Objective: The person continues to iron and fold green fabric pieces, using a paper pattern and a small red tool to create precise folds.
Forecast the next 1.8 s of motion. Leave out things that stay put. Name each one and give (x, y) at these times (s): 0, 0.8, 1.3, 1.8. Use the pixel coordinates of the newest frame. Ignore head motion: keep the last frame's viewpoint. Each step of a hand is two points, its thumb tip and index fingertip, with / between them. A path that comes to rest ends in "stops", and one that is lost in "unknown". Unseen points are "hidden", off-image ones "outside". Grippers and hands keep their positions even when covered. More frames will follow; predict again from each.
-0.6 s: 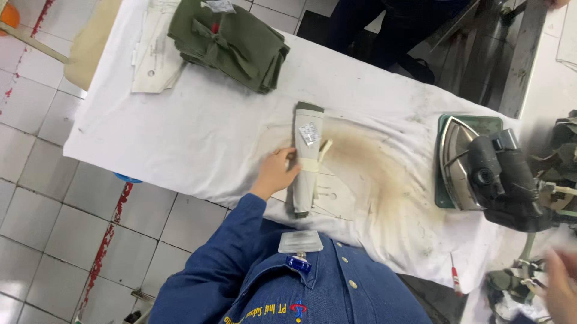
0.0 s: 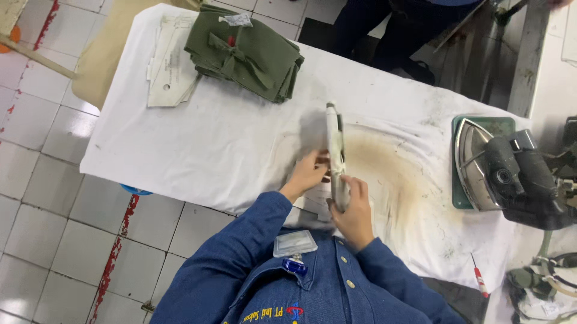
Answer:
tied bundle of green fabric pieces with paper pattern: (336, 157) (330, 168) (333, 169) (339, 175)
left hand: (331, 173)/(328, 160) (321, 182)/(316, 178) (320, 184)/(319, 180) (338, 190)/(336, 188)
right hand: (330, 204)/(343, 179) (326, 178)/(324, 176) (326, 178)/(324, 176) (342, 184)/(339, 177)

